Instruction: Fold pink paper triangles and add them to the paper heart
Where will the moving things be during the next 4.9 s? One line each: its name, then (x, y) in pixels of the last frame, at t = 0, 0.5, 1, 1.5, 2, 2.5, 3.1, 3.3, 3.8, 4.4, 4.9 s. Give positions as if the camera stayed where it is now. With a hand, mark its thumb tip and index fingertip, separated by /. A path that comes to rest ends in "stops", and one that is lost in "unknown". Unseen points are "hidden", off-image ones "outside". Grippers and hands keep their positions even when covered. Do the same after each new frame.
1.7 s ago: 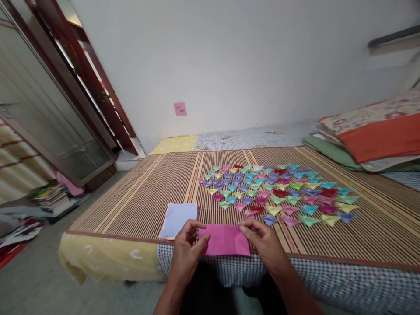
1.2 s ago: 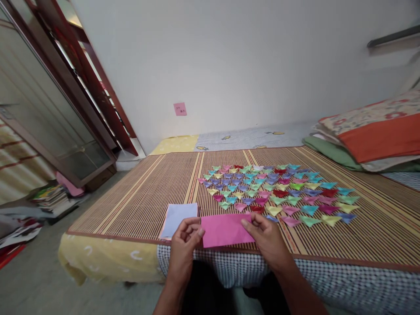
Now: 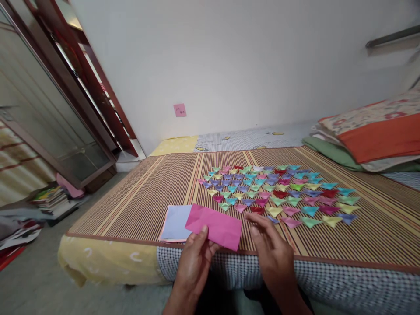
pink paper sheet: (214, 227) (224, 225) (223, 231) (219, 229) (219, 223) (219, 235) (220, 227) (221, 227) (219, 228) (218, 231) (229, 236)
left hand: (211, 225)/(212, 227) (220, 232)/(219, 239) (219, 230)/(216, 237) (213, 228)/(213, 233) (217, 229)/(217, 232) (220, 231)/(222, 246) (223, 235)/(225, 249) (224, 236)/(226, 249) (225, 238)/(226, 235) (219, 236)/(218, 240) (233, 247)/(226, 254)
right hand: (253, 227)/(247, 216) (240, 230)/(240, 234) (240, 232)/(242, 236) (246, 229)/(240, 224) (238, 238)/(232, 240) (239, 248)/(224, 243) (234, 236)/(237, 249) (233, 238)/(238, 251) (236, 236)/(244, 251) (236, 242)/(237, 237) (233, 243)/(240, 252)

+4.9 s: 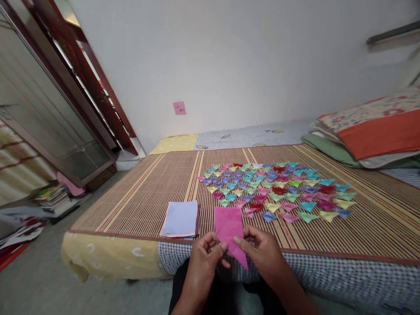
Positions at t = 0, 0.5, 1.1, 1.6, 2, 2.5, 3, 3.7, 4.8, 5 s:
pink paper sheet: (229, 230) (230, 229) (226, 230) (228, 229) (230, 243) (238, 251) (230, 246) (248, 248) (235, 269) (239, 275)
left hand: (232, 241)/(226, 247) (223, 229)/(228, 244) (223, 230)/(227, 246) (227, 233)/(227, 244) (221, 233)/(231, 257) (230, 246)/(234, 254) (223, 235)/(227, 245) (225, 239)/(233, 236) (227, 258)/(231, 246) (224, 266)/(229, 266)
right hand: (233, 237)/(239, 245) (234, 235)/(243, 247) (235, 235)/(239, 249) (231, 237)/(240, 246) (238, 239)/(242, 249) (243, 238)/(236, 230) (239, 241)/(234, 244) (248, 244)/(248, 253) (250, 253)/(249, 249) (253, 246)/(247, 240)

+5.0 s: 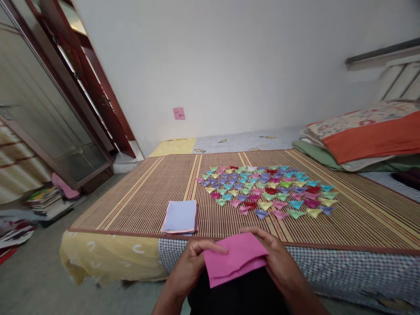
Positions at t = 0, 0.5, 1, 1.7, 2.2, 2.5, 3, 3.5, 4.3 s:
pink paper sheet: (234, 258) (236, 253) (223, 238) (224, 243) (212, 230) (215, 226) (215, 225) (228, 235) (223, 237)
left hand: (221, 250)/(226, 251) (227, 256)/(227, 244) (219, 234)/(224, 244) (226, 238)/(232, 260) (216, 227)/(218, 242) (220, 231)/(228, 242) (223, 234)/(225, 238) (229, 240)/(229, 253) (217, 231)/(220, 236)
right hand: (246, 233)/(242, 230) (236, 235)/(240, 242) (225, 238)/(227, 229) (233, 238)/(236, 243) (244, 243)/(233, 229) (239, 235)/(237, 245) (235, 234)/(242, 241) (229, 239)/(230, 245) (248, 236)/(239, 221)

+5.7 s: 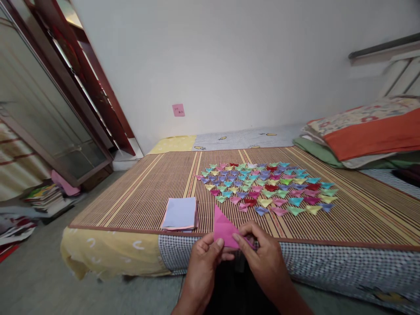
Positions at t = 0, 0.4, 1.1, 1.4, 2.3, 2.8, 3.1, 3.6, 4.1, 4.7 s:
pink paper sheet: (224, 230) (216, 227) (225, 241) (224, 242) (223, 241) (225, 245) (223, 243) (230, 240) (234, 238) (225, 240)
left hand: (228, 237)/(231, 235) (217, 233)/(213, 230) (221, 233)/(223, 241) (219, 230)/(224, 236) (224, 234)/(225, 225) (220, 241)/(225, 226) (216, 241)/(225, 235) (231, 245)/(215, 217) (225, 236)/(234, 241) (212, 233)/(220, 231)
right hand: (236, 233)/(240, 241) (232, 239)/(230, 234) (225, 232)/(224, 231) (227, 233)/(227, 242) (230, 231)/(223, 234) (237, 232)/(229, 234) (243, 224)/(231, 221) (234, 225)/(237, 232) (232, 226)/(234, 234) (233, 225)/(233, 233)

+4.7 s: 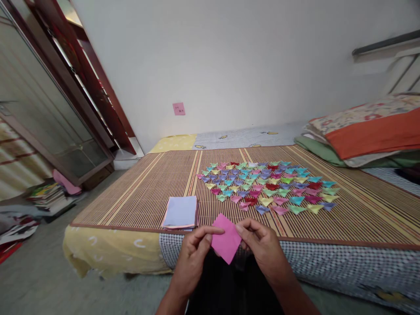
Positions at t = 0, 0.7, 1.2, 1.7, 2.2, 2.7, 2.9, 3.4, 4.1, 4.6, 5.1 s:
pink paper sheet: (226, 239) (224, 240) (223, 243) (223, 249) (224, 250) (225, 255) (228, 255) (227, 256) (224, 256) (231, 225) (227, 222)
left hand: (213, 232)/(221, 230) (217, 245)/(220, 230) (225, 237)/(220, 241) (227, 240)/(222, 245) (226, 239)/(214, 231) (232, 245)/(224, 251) (230, 255)/(225, 268) (225, 259)/(224, 258) (232, 252)/(229, 251) (235, 264)/(229, 245) (222, 234)/(218, 229)
right hand: (234, 224)/(234, 232) (236, 235)/(233, 235) (229, 232)/(237, 245) (228, 232)/(234, 244) (228, 233)/(236, 246) (224, 234)/(225, 243) (226, 232)/(228, 242) (222, 237)/(224, 246) (220, 239)/(220, 240) (240, 216)/(243, 220) (233, 230)/(238, 232)

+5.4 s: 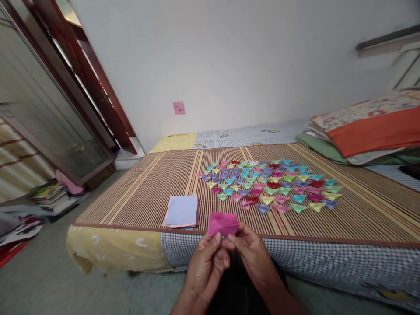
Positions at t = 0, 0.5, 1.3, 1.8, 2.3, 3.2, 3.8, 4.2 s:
pink paper sheet: (223, 225) (220, 240) (217, 234) (219, 239) (219, 243) (218, 243) (222, 237) (221, 235)
left hand: (223, 234)/(224, 238) (217, 242)/(216, 237) (217, 238)/(215, 241) (222, 242)/(222, 250) (224, 243)/(219, 256) (223, 241)/(212, 230) (216, 236)/(221, 244) (215, 236)/(221, 243)
right hand: (228, 234)/(228, 232) (237, 242)/(229, 230) (227, 237)/(232, 248) (227, 237)/(230, 249) (226, 238)/(229, 252) (226, 235)/(229, 230) (230, 232)/(232, 228) (232, 232)/(230, 230)

